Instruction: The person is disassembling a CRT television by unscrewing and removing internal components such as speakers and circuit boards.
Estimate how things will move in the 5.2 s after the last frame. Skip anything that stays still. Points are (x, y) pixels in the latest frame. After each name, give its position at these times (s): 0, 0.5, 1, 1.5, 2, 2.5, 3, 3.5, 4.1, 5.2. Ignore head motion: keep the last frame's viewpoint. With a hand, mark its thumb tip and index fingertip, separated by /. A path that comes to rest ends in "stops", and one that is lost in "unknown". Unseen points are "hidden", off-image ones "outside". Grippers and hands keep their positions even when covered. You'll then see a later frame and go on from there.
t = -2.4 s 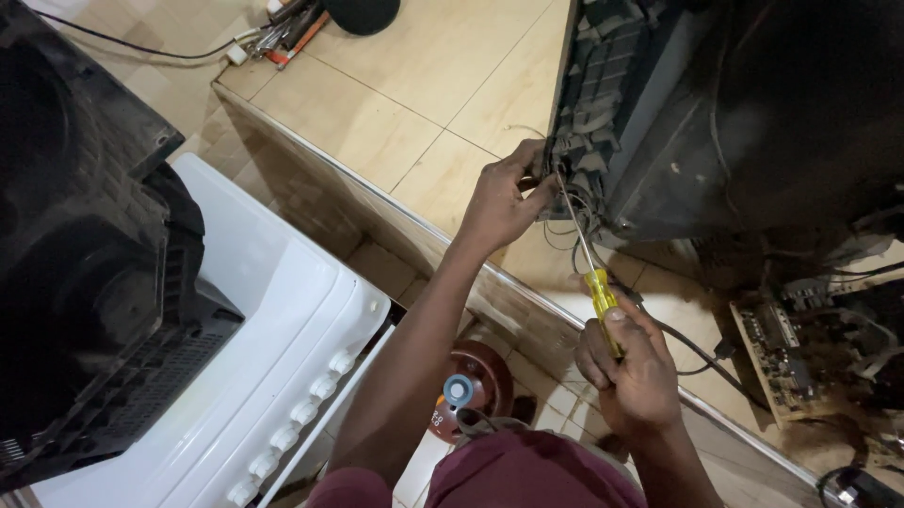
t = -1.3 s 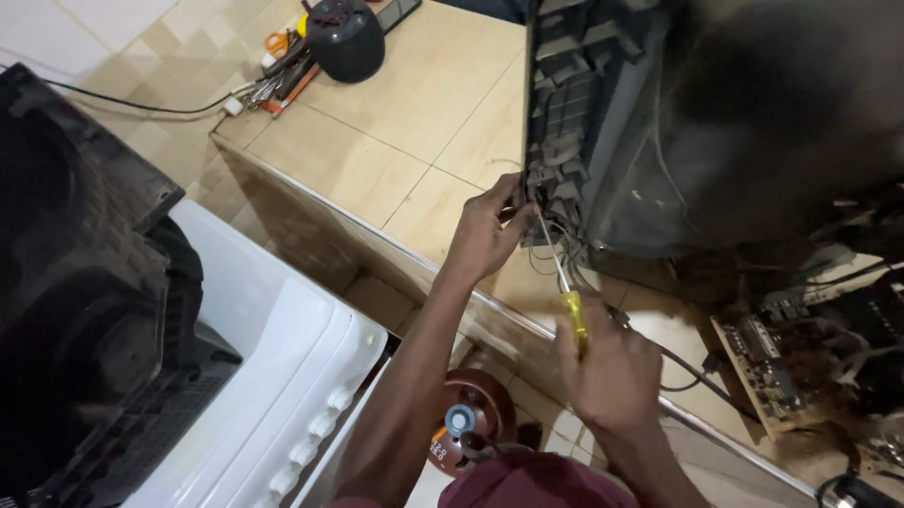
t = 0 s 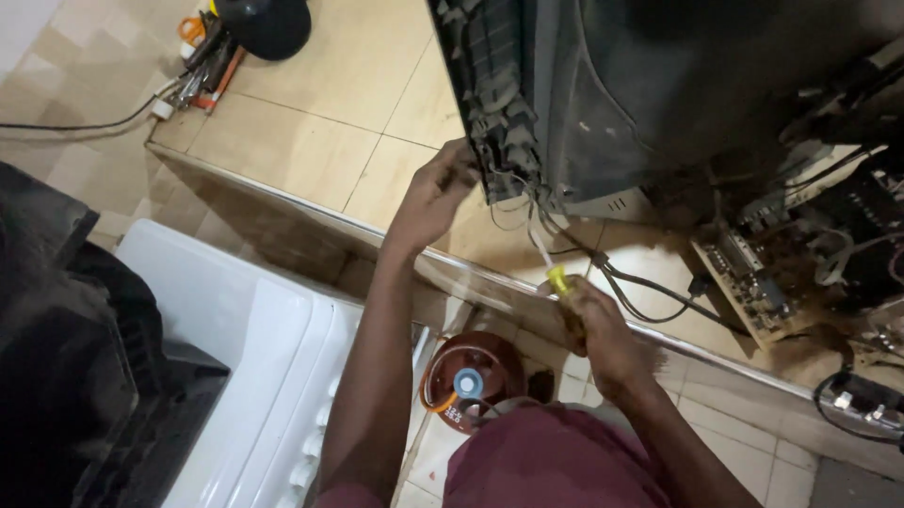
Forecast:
yellow-handled screwdriver: (555, 274) (547, 267) (551, 268) (549, 269) (554, 266) (531, 272) (535, 270) (528, 276) (525, 275) (516, 267)
left hand: (473, 174)/(477, 147) (483, 174)/(481, 154) (455, 157)/(478, 160) (458, 156)/(485, 158) (477, 167)/(484, 156) (493, 179)/(488, 168) (487, 176)/(485, 165) (527, 229)/(491, 230) (493, 188)/(472, 180) (493, 166)/(490, 150)
right hand: (573, 295)/(550, 288) (559, 282)/(539, 274) (559, 280)/(533, 278) (561, 279)/(535, 280) (576, 268)/(548, 289) (521, 291)/(521, 279) (537, 281)/(536, 292) (531, 286)/(528, 287) (546, 301)/(516, 320) (519, 277)/(507, 287)

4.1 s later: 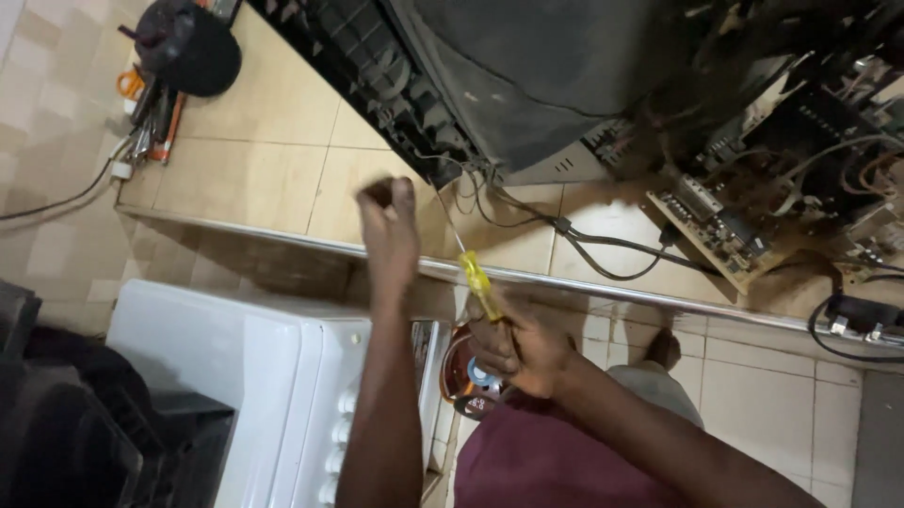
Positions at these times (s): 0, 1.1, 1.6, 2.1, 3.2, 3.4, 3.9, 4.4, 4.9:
yellow-handled screwdriver: (468, 261) (460, 253) (468, 259) (468, 270) (472, 260) (476, 263) (479, 264) (484, 262) (496, 269)
left hand: (412, 180)/(399, 174) (411, 157)/(405, 140) (406, 178)/(400, 143) (415, 172)/(407, 148) (426, 191)/(409, 169) (428, 200)/(437, 195) (436, 188)/(446, 195) (416, 197)/(428, 197) (428, 202)/(432, 199)
right hand: (494, 283)/(467, 308) (462, 264)/(457, 275) (478, 247)/(460, 273) (469, 253)/(448, 279) (458, 246)/(457, 253) (456, 245)/(464, 250) (464, 231)/(458, 255) (501, 294)/(497, 310) (508, 298)/(499, 304)

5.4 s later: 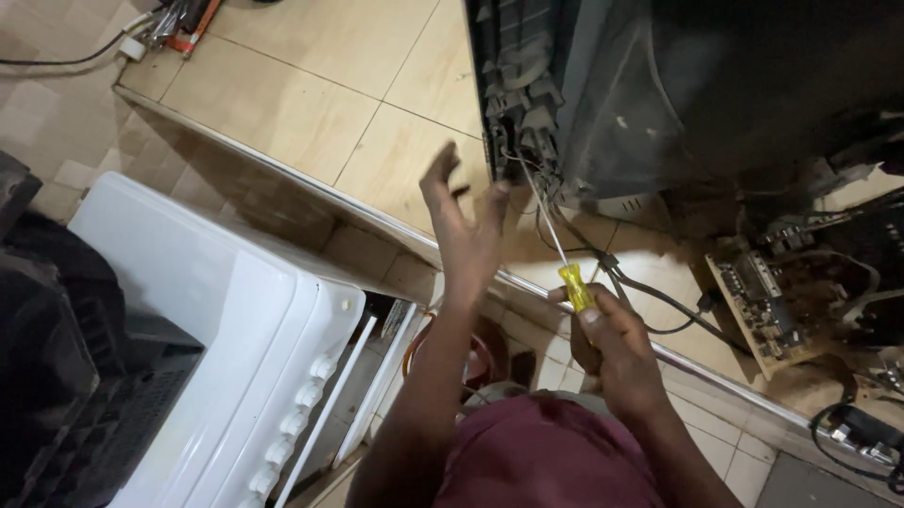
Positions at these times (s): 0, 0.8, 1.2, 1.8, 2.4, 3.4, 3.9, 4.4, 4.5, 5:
yellow-handled screwdriver: (569, 272) (559, 253) (550, 256) (557, 250) (544, 261) (507, 267) (514, 261) (524, 251) (527, 249) (535, 254)
left hand: (498, 179)/(452, 143) (497, 133)/(479, 98) (496, 137)/(477, 100) (500, 133)/(481, 100) (508, 145)/(487, 124) (504, 178)/(512, 205) (496, 158)/(494, 187) (496, 144)/(511, 168) (509, 144)/(511, 174) (486, 144)/(494, 119)
right hand: (582, 310)/(551, 295) (576, 287)/(537, 283) (568, 291)/(533, 297) (585, 268)/(535, 286) (523, 266)/(538, 267) (516, 349)/(508, 348) (518, 327)/(515, 350) (530, 284)/(517, 305) (528, 280)/(530, 303) (550, 265)/(524, 274)

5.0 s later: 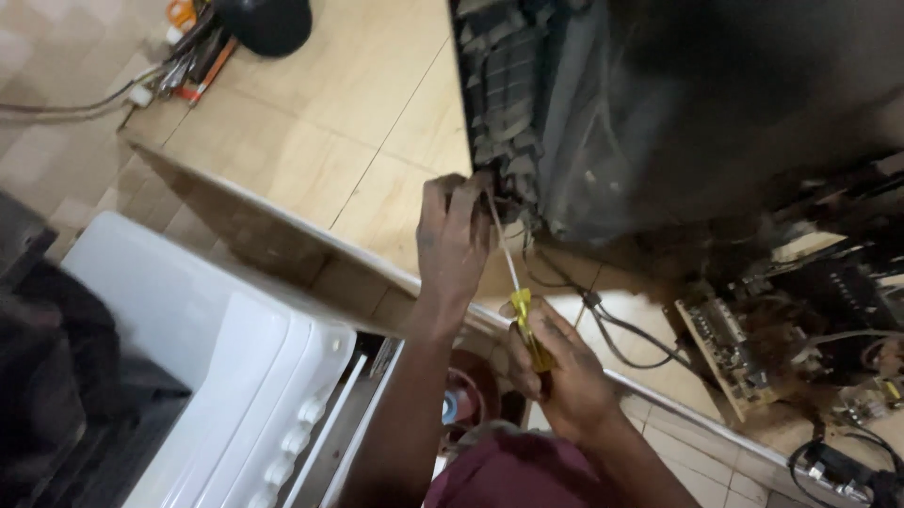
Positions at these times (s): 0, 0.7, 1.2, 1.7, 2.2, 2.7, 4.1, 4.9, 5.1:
yellow-handled screwdriver: (520, 298) (574, 327) (589, 354) (557, 367) outside outside hidden outside outside
left hand: (473, 196)/(481, 175) (484, 178)/(475, 179) (493, 273)/(483, 273) (556, 355)/(551, 307) (634, 365)/(643, 354) (508, 295)/(517, 287) (494, 230)/(499, 195) (500, 226)/(507, 218) (492, 228)/(508, 215)
right hand: (534, 308)/(510, 317) (586, 344)/(558, 344) (559, 369)/(569, 355) (565, 361)/(561, 347) outside outside (896, 437)/(869, 425) (872, 439)/(854, 423) (878, 446)/(858, 429)

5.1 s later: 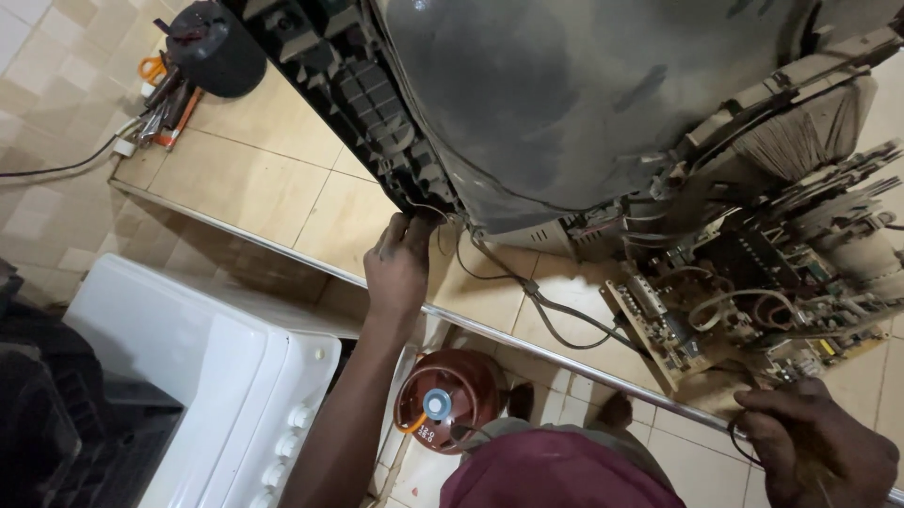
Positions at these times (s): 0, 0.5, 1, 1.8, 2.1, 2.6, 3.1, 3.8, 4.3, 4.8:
yellow-handled screwdriver: (811, 463) (811, 467) (809, 456) (752, 454) (767, 479) outside outside outside hidden hidden
left hand: (418, 233)/(431, 219) (431, 226)/(431, 222) (426, 234)/(434, 225) (481, 283)/(475, 268) (500, 327)/(495, 329) (747, 447)/(762, 383) (696, 415)/(709, 407) outside unknown
right hand: (754, 402)/(745, 388) (754, 409)/(746, 394) (756, 408)/(747, 391) (696, 415)/(692, 402) (673, 441)/(667, 425) (749, 464)/(746, 446) outside outside outside unknown

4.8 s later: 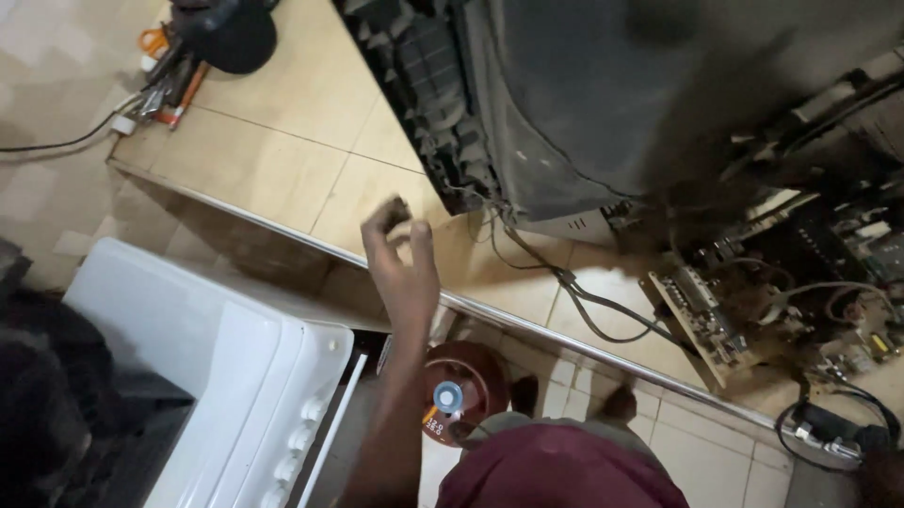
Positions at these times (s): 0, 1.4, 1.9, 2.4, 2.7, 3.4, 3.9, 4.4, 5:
black TV button panel: (469, 195) (433, 173) (444, 204) (472, 226) (479, 236) (645, 278) outside outside outside
left hand: (427, 224)/(405, 205) (424, 187)/(417, 180) (451, 228)/(433, 195) (469, 246)/(448, 216) (474, 253)/(456, 222) (477, 259)/(492, 247) (451, 280)/(454, 278) outside outside

